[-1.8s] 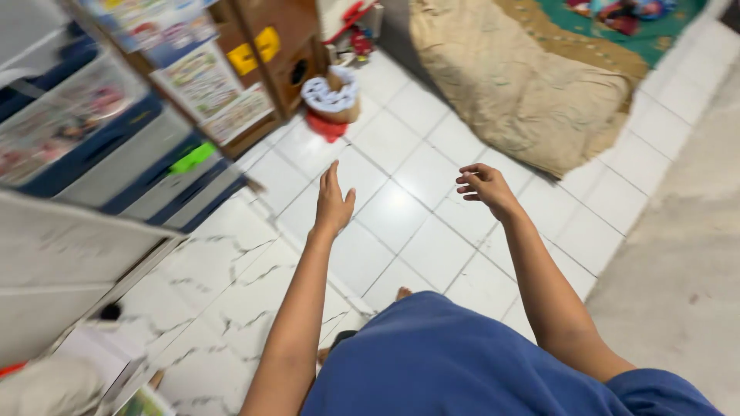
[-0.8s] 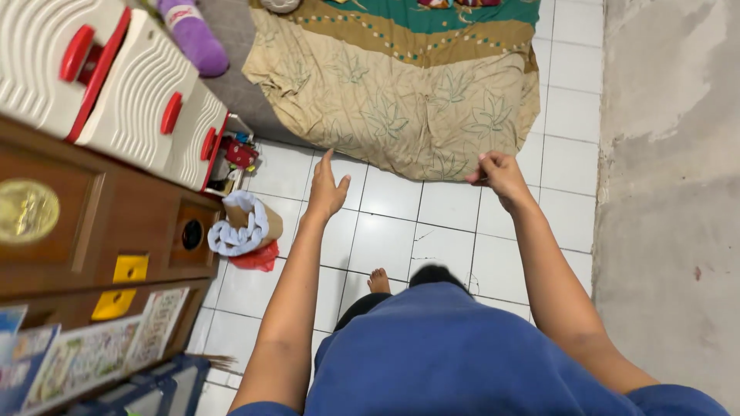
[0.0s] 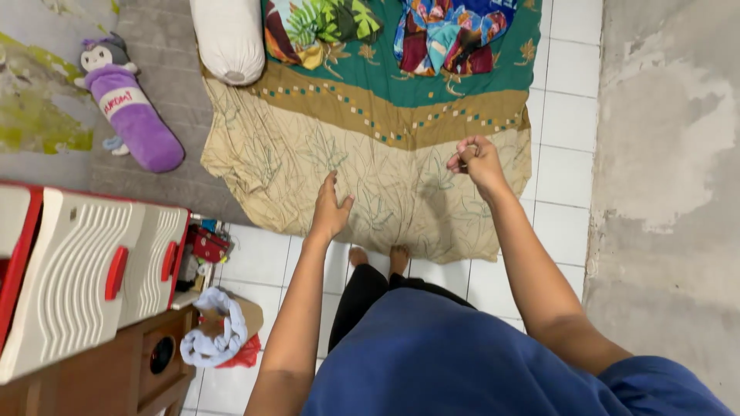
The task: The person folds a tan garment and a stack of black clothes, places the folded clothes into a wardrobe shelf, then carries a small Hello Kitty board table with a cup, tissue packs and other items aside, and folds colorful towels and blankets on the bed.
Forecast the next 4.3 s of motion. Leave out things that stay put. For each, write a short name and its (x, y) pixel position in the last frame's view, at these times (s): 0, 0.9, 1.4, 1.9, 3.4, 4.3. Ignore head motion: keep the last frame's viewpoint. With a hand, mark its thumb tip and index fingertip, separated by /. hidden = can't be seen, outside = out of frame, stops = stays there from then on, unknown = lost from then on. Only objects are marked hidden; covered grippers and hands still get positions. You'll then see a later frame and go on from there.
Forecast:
blue Frozen-print towel: (453, 32) (453, 32) (453, 32) (447, 38) (287, 95) (217, 173)
left hand: (351, 198)/(332, 172) (395, 116)/(387, 104) (423, 105)/(415, 104) (421, 83)/(422, 89) (121, 175)/(78, 164) (198, 256)/(177, 252)
right hand: (462, 147)/(461, 149) (500, 69)/(497, 70) (480, 85)/(479, 90) (479, 57)/(478, 57) (367, 5)/outside (172, 99)/(167, 90)

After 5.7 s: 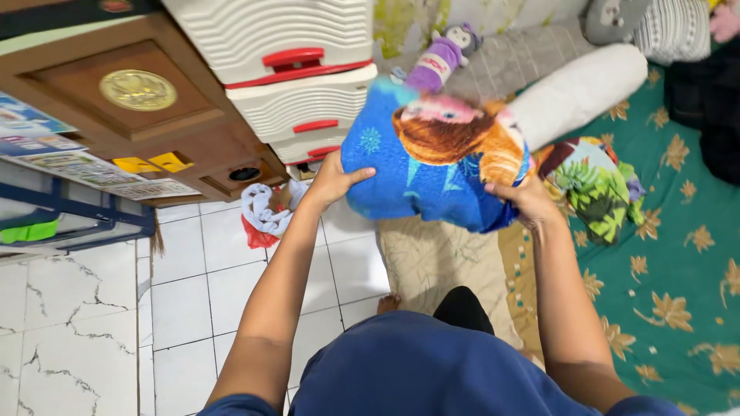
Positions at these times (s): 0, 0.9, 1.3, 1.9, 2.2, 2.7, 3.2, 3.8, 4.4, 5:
blue Frozen-print towel: (437, 159) outside outside outside outside hidden hidden hidden hidden hidden
green jungle-print blanket: (592, 185) (592, 185) (592, 185) (592, 185) (592, 185) (592, 185) (592, 185) (592, 185) (592, 185) (606, 164)
left hand: (374, 173)/(371, 154) outside unknown
right hand: (490, 188)/(495, 160) outside outside outside outside (541, 166)/(537, 162) (544, 205)/(539, 198) (613, 201)/(610, 199) (582, 179)/(604, 166) (552, 193)/(551, 184)

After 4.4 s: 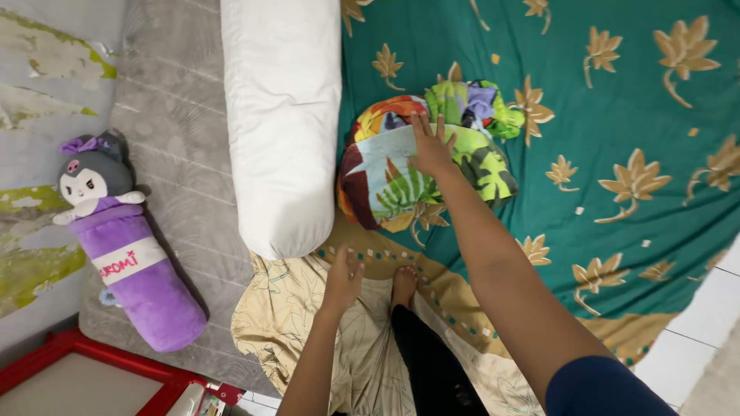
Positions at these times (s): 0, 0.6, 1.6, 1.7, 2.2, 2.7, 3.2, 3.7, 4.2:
green jungle-print blanket: (425, 156) (411, 229) outside outside outside outside outside outside outside
left hand: (362, 267)/(352, 243) (348, 366)/(328, 330) outside outside outside outside outside outside outside
right hand: (413, 164)/(418, 120) (397, 326)/(384, 307) unknown

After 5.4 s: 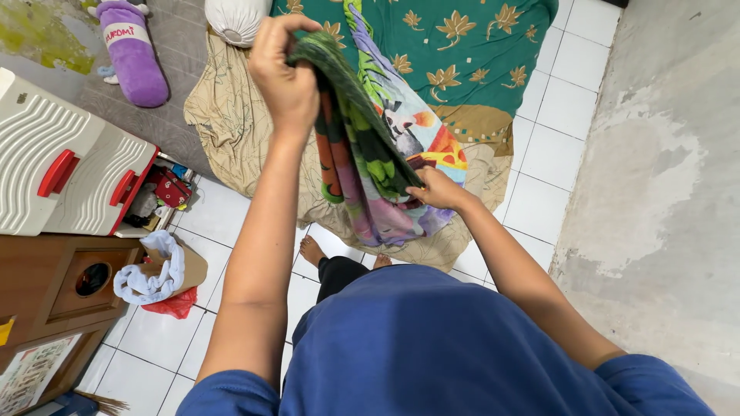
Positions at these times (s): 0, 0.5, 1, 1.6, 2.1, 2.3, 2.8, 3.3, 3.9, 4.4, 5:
green jungle-print blanket: (372, 156) (370, 104) (370, 121) (399, 160) (421, 155) (390, 167) (363, 221) (354, 283) (463, 262) (510, 234) (513, 226)
left hand: (298, 54)/(311, 30) outside (216, 36)/(212, 23) (381, 153)/(380, 145) (337, 216)/(336, 216) (326, 190)/(328, 188) (327, 209)/(325, 207) (325, 270)/(327, 263) (501, 271)/(502, 256) (573, 243)/(569, 238) (512, 240)/(514, 226)
right hand: (409, 191)/(409, 185) (623, 20)/(618, 30) unknown

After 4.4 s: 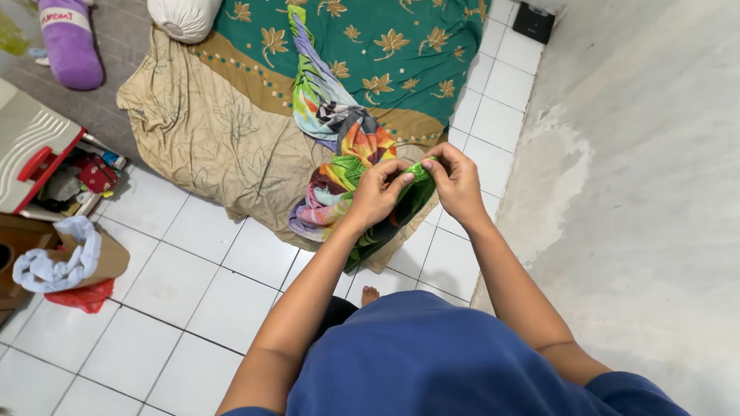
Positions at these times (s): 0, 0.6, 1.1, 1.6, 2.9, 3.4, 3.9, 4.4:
green jungle-print blanket: (356, 168) (365, 165) (401, 180) (387, 192) (393, 201) (434, 166) (401, 185) (377, 194)
left hand: (411, 177)/(410, 174) (380, 191)/(382, 177) (326, 202)/(322, 176) (389, 164)/(385, 153) (417, 174)/(410, 164) (376, 214)/(378, 205) (338, 158)/(338, 146) (390, 170)/(388, 152)
right hand: (425, 161)/(425, 164) (435, 128)/(435, 132) (564, 85)/(563, 91) (426, 170)/(423, 166) (430, 187)/(424, 188) (551, 83)/(560, 82) (481, 137)/(480, 124) (412, 169)/(417, 166)

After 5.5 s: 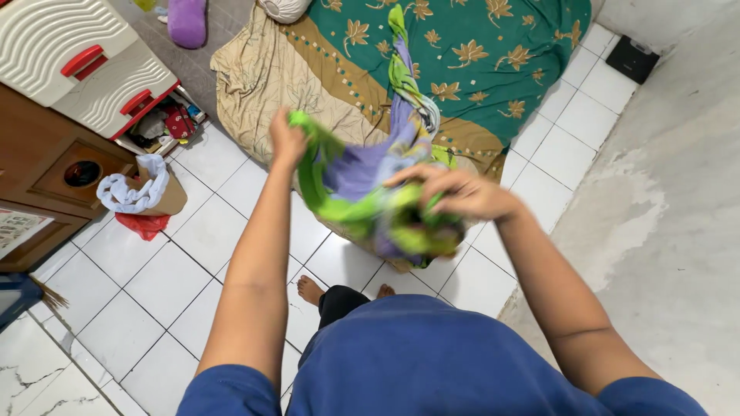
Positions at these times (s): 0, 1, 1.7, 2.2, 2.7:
green jungle-print blanket: (384, 179) (410, 198) (425, 195) (425, 205) (420, 202)
left hand: (294, 129)/(291, 110) (423, 155)/(433, 138) (439, 175)/(447, 174) (439, 188)/(437, 187) (430, 183)/(431, 182)
right hand: (443, 199)/(439, 198) (440, 170)/(442, 171) (449, 184)/(457, 183) (444, 187)/(457, 177) (433, 179)/(448, 175)

